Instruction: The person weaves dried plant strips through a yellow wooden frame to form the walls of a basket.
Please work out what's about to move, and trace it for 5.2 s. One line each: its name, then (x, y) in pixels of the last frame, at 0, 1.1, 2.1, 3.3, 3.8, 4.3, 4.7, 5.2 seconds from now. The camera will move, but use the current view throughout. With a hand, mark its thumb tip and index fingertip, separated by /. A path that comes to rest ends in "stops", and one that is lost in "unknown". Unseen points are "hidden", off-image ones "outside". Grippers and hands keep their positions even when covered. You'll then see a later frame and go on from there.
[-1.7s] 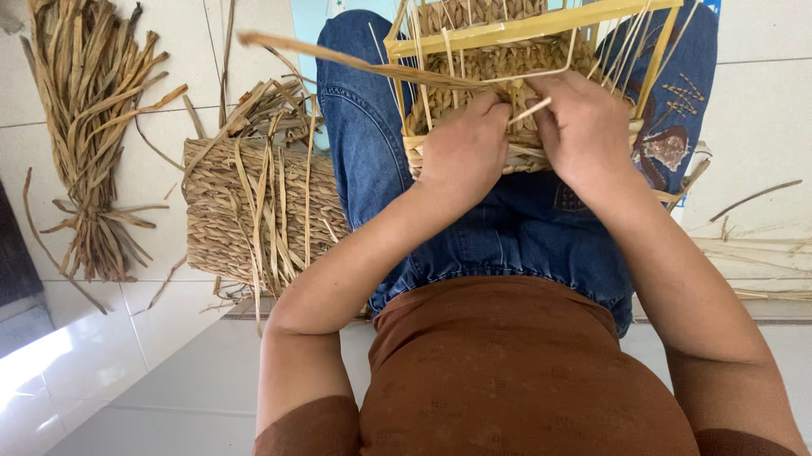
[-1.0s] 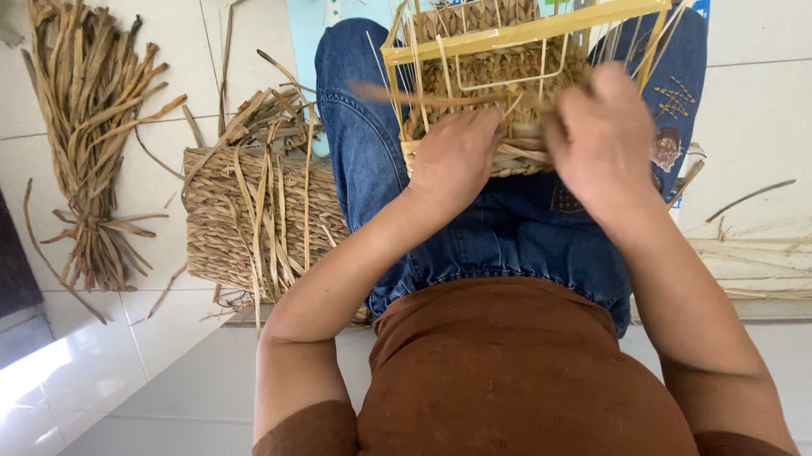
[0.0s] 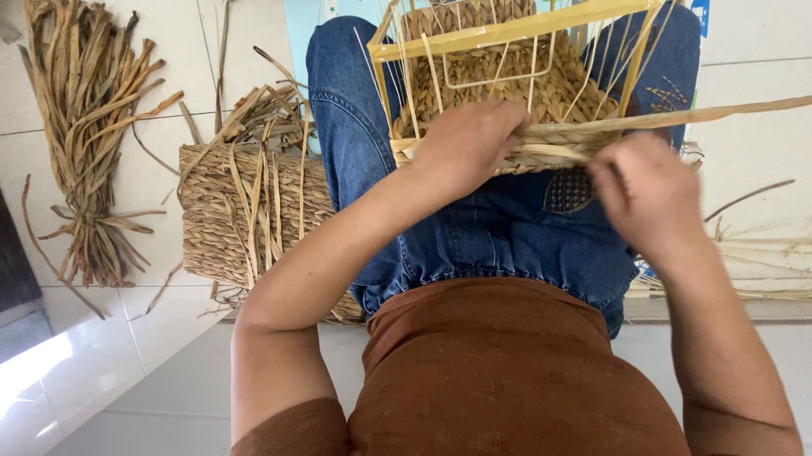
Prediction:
woven basket with yellow frame: (507, 79) (492, 73) (490, 81) (494, 88) (499, 74) (526, 65) (488, 85) (505, 73)
dried plant strip: (660, 120) (600, 112) (546, 134) (604, 47) (568, 134) (609, 117) (616, 120) (626, 125)
pair of long dried plant strips: (269, 209) (269, 209) (269, 209) (269, 209) (269, 209) (269, 209) (268, 208) (271, 191)
left hand: (516, 141)/(517, 127) (490, 124)/(493, 116) (504, 132)/(502, 124) (519, 132)/(517, 125) (532, 121)/(525, 118) (261, 140)/(259, 146) (290, 263)/(277, 265) (287, 225)/(274, 222)
right hand: (583, 158)/(598, 165) (521, 146)/(520, 130) (551, 144)/(577, 122) (539, 158)/(530, 150) (593, 141)/(604, 140) (666, 117)/(668, 110) (539, 168)/(550, 159) (496, 184)/(508, 171)

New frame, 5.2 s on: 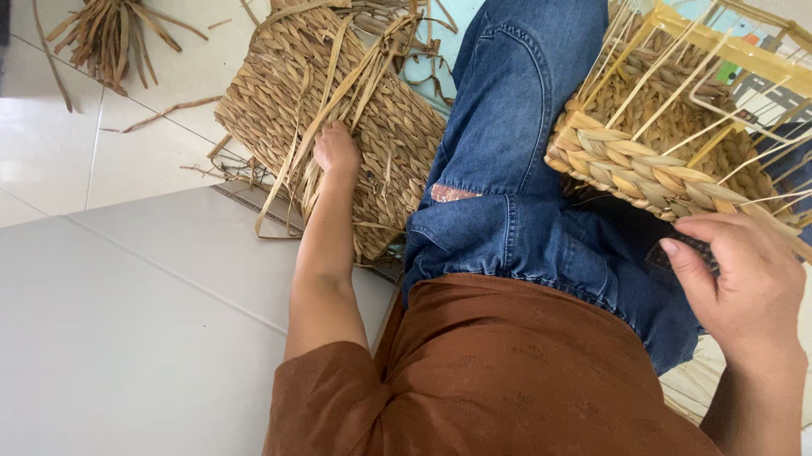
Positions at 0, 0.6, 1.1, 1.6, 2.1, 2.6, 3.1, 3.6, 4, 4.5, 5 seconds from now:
woven basket with yellow frame: (691, 120) (691, 120) (691, 120) (691, 120) (683, 129) (652, 119) (646, 118) (640, 112) (640, 120) (636, 117) (634, 113)
dried plant strip: (789, 245) outside outside outside hidden hidden hidden hidden hidden hidden hidden
pair of long dried plant strips: (349, 95) (599, 186) (648, 252) (726, 259) outside outside outside outside outside outside (794, 262)
left hand: (349, 139)/(337, 129) (538, 202)/(547, 205) (623, 167)/(649, 120) (711, 203)/(720, 199) (772, 252)/(775, 242) (736, 200)/(749, 186) (734, 194)/(731, 190) (740, 213)/(736, 209) (748, 214)/(750, 205) (767, 211)/(757, 202) (778, 199)/(781, 191)
right hand: (664, 237)/(687, 232) (612, 176)/(600, 145) (659, 220)/(600, 221) (672, 280)/(660, 271) (781, 269)/(798, 252) (755, 242)/(763, 244) (730, 219)/(752, 214) outside (807, 218)/(793, 205) outside (752, 279)/(787, 284)

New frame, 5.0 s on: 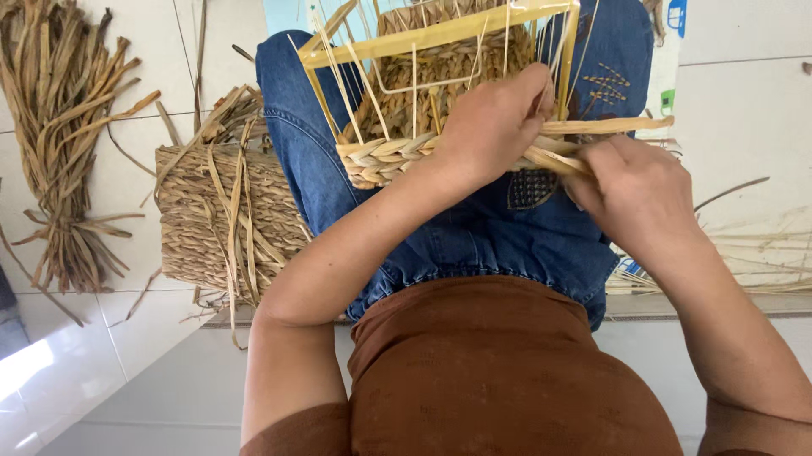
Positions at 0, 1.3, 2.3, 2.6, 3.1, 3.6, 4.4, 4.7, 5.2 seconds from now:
woven basket with yellow frame: (444, 89) (443, 91) (436, 99) (440, 92) (430, 99) (456, 128) (503, 79) (505, 61) (499, 58)
pair of long dried plant strips: (565, 155) (586, 41) (686, 96) (702, 99) (599, 112) (533, 197) (467, 68) (468, 54) (450, 110)
left hand: (543, 105)/(536, 99) (553, 113)/(551, 116) (545, 95)/(549, 91) (587, 101)/(589, 94) (561, 147)/(561, 127) (404, 252)/(400, 233) (378, 123)/(371, 112) (381, 122)/(372, 111) (382, 114)/(373, 105)
right hand: (567, 179)/(592, 168) (576, 96)/(586, 95) (803, 60)/(788, 45) outside/(779, 72) (620, 110)/(638, 108) (641, 50)/(636, 36) (615, 77)/(631, 55) (491, 118)/(495, 118) (412, 142)/(398, 133)

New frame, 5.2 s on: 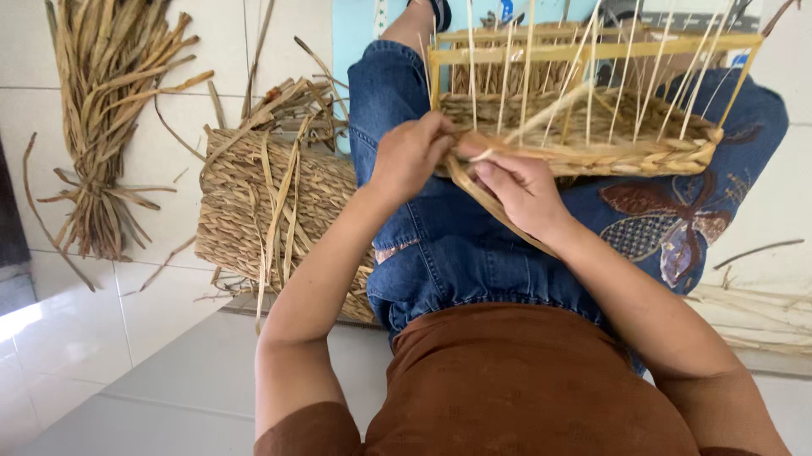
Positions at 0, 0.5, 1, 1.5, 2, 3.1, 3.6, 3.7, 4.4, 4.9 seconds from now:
pair of long dried plant strips: (520, 146) (551, 120) (502, 149) (584, 152) (581, 148) (561, 218) (570, 165) (574, 126) (637, 175) (596, 200)
left hand: (450, 137)/(444, 127) (463, 139)/(456, 139) (465, 129)/(457, 124) (482, 134)/(475, 131) (470, 142)/(467, 136) (500, 149)/(505, 139) (499, 134)/(502, 122) (508, 134)/(502, 124) (509, 141)/(515, 127) (515, 148)/(515, 137)
right hand: (480, 170)/(466, 158) (571, 131)/(592, 75) (500, 154)/(512, 146) (499, 167)/(501, 161) (531, 139)/(506, 151) (542, 139)/(526, 171) (511, 176)/(506, 145) (528, 180)/(552, 105) (528, 195)/(557, 172) (573, 121)/(555, 106)

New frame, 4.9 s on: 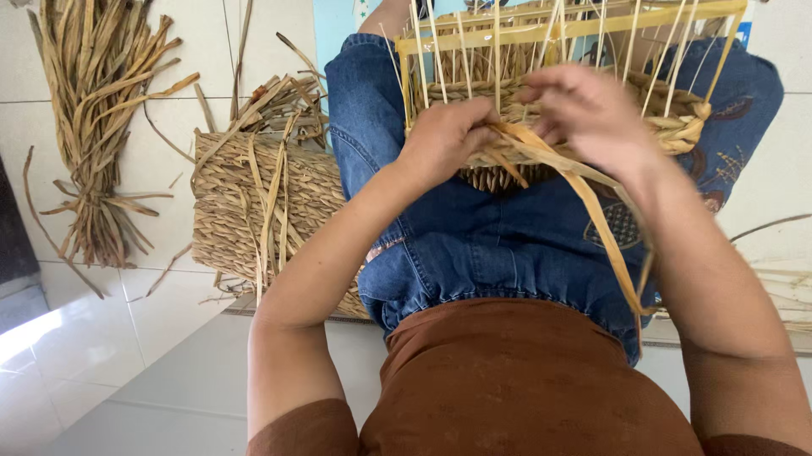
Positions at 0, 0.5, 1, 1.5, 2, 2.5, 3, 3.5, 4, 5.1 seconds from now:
woven basket with yellow frame: (561, 82) (558, 87) (562, 86) (557, 88) (556, 81) (536, 84) (521, 84) (525, 83) (525, 83) (543, 82)
pair of long dried plant strips: (577, 184) (558, 152) hidden hidden hidden hidden hidden hidden hidden hidden
long tan dried plant strips: (273, 190) (273, 190) (273, 190) (273, 190) (273, 190) (273, 190) (273, 190) (280, 168) (245, 133) (551, 143)
left hand: (493, 136)/(492, 125) (500, 118)/(494, 106) (498, 125)/(492, 121) (521, 140)/(519, 116) (510, 125)/(508, 115) (512, 123)/(510, 112) (515, 102)/(517, 94) (275, 190)/(262, 189) (276, 150)/(272, 157) (522, 139)/(514, 146)
right hand: (549, 105)/(530, 90) (679, 76)/(659, 44) (541, 150)/(554, 143) (530, 125)/(550, 128) (537, 114)/(532, 112) (540, 130)/(542, 117) (572, 157)/(592, 150) (621, 170)/(639, 147) (506, 184)/(502, 175) (544, 157)/(552, 131)

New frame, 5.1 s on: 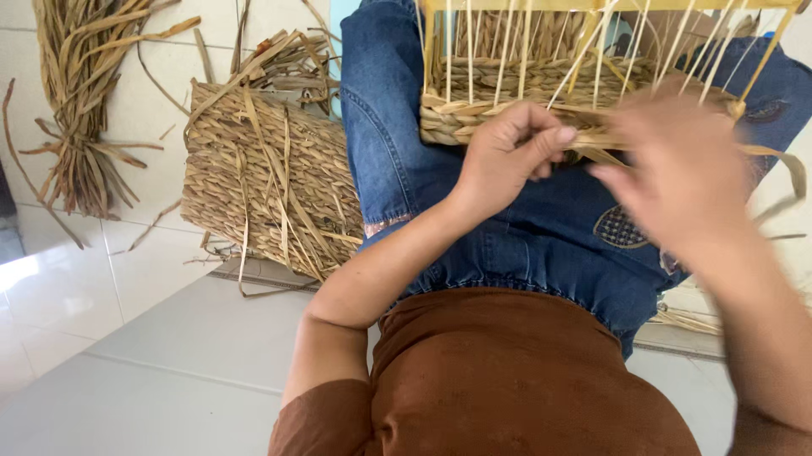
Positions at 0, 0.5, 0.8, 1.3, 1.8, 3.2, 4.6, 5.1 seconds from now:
long tan dried plant strips: (596, 139) (728, 170) (722, 151) (734, 162) (631, 123) (641, 165) (666, 96) (694, 89)
left hand: (563, 132)/(552, 139) (551, 115)/(554, 87) (546, 141)/(550, 135) (561, 107)/(565, 90) (580, 107)/(572, 105) (559, 110)/(554, 94) (582, 134)/(591, 117) (602, 121)/(595, 113)
right hand: (588, 153)/(603, 127) (591, 126)/(604, 123) (556, 131)/(575, 120) (604, 137)/(619, 139) (673, 100)/(691, 83) (711, 125)/(719, 114) (604, 101)/(597, 97) (657, 139)/(666, 137)

